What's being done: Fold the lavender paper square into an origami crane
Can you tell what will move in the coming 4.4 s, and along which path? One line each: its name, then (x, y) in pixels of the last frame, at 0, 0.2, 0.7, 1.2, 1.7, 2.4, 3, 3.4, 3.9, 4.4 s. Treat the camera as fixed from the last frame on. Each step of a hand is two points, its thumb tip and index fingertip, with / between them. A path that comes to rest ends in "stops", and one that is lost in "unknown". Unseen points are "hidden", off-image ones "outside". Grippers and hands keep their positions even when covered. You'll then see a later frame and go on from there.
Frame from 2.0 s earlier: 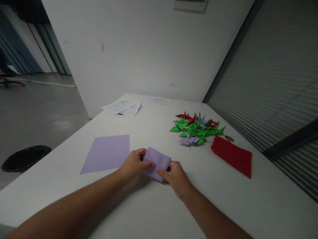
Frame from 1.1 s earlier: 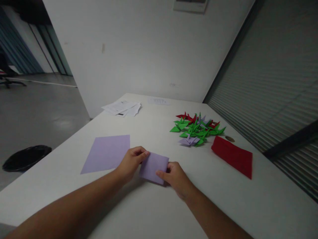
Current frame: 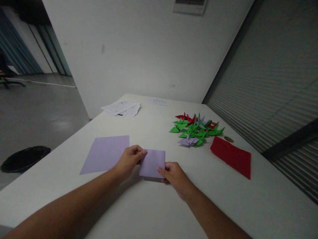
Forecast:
folded lavender paper: (153, 163) (153, 164) (152, 158) (155, 155) (155, 157) (155, 159) (156, 163) (149, 180) (152, 180) (158, 177)
left hand: (148, 151)/(143, 155) (151, 157)/(144, 153) (146, 153)/(142, 148) (144, 153)/(147, 150) (148, 156)/(147, 153) (147, 153)/(138, 152) (148, 158)/(141, 154) (151, 166)/(147, 155) (151, 162)/(148, 164) (149, 166)/(147, 165)
right hand: (155, 168)/(156, 172) (155, 168)/(157, 173) (163, 162)/(169, 161) (164, 165)/(163, 158) (165, 161)/(166, 161) (166, 159)/(170, 162) (166, 159)/(167, 158) (158, 171)/(157, 169) (159, 166)/(161, 172) (163, 162)/(164, 161)

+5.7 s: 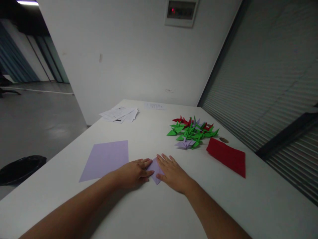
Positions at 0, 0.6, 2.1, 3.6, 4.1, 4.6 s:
left hand: (147, 180)/(154, 172) (154, 181)/(159, 168) (148, 182)/(152, 165) (144, 170)/(152, 166) (151, 178)/(155, 178) (144, 183)/(155, 185)
right hand: (157, 174)/(155, 159) (156, 180)/(154, 160) (161, 175)/(165, 156) (167, 173)/(160, 167) (165, 174)/(160, 174) (164, 169)/(163, 172)

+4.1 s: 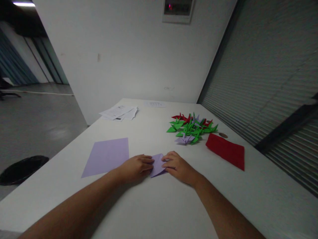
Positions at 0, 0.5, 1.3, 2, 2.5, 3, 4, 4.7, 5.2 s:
left hand: (152, 172)/(155, 172) (145, 177)/(155, 179) (148, 180)/(153, 184) (143, 182)/(155, 186) (142, 183)/(156, 186) (141, 184)/(155, 187) (150, 187)/(162, 190) (161, 174)/(167, 168) (158, 182)/(167, 178)
right hand: (165, 169)/(160, 169) (165, 163)/(163, 167) (163, 164)/(165, 165) (162, 163)/(165, 165) (162, 163)/(165, 165) (162, 163)/(165, 165) (163, 162)/(169, 162) (164, 160)/(169, 160) (164, 159)/(170, 159)

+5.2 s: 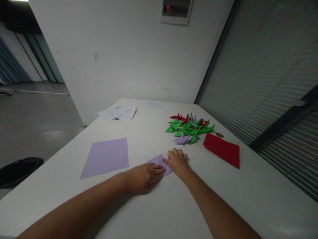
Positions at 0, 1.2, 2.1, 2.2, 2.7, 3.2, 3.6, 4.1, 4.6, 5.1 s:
left hand: (157, 182)/(166, 177) (153, 187)/(163, 185) (151, 175)/(156, 167) (152, 178)/(156, 168) (152, 178)/(153, 169) (150, 175)/(150, 169) (150, 170)/(152, 165) (151, 171)/(154, 166) (151, 171)/(153, 163) (151, 171)/(153, 164)
right hand: (163, 159)/(169, 159) (161, 160)/(165, 151) (160, 170)/(155, 166) (159, 172)/(154, 167) (163, 164)/(163, 155) (163, 163)/(163, 153) (163, 164)/(160, 159) (163, 165)/(164, 170) (161, 167)/(155, 165) (162, 168)/(153, 164)

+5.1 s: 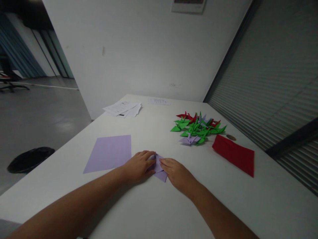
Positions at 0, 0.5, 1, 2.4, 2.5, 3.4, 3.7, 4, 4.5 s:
right hand: (166, 169)/(157, 165) (166, 171)/(157, 166) (166, 174)/(157, 166) (162, 180)/(157, 163) (162, 180)/(156, 163) (165, 195)/(157, 170) (166, 194)/(158, 169) (165, 198)/(157, 169) (169, 207)/(159, 171)

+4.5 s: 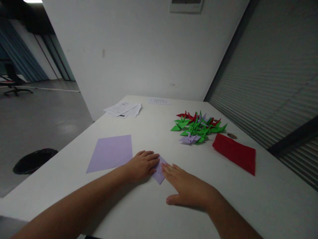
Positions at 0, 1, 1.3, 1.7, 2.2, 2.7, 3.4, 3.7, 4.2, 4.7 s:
folded lavender paper: (160, 171) (161, 170) (160, 170) (160, 170) (161, 171) (160, 171) (157, 171) (156, 168) (162, 163) (159, 166)
left hand: (155, 171)/(161, 161) (155, 170)/(161, 161) (154, 171)/(162, 164) (155, 171)/(163, 167) (156, 172)/(162, 170) (156, 187)/(163, 169) (155, 189)/(161, 165) (153, 181)/(162, 167) (154, 164)/(162, 162) (158, 165)/(157, 152)
right hand: (169, 205)/(159, 170) (168, 188)/(170, 186) (171, 176)/(163, 171) (171, 179)/(162, 172) (170, 179)/(167, 179) (168, 175)/(162, 171) (164, 178)/(163, 173) (164, 175)/(163, 175) (164, 166)/(161, 160) (164, 163)/(162, 153)

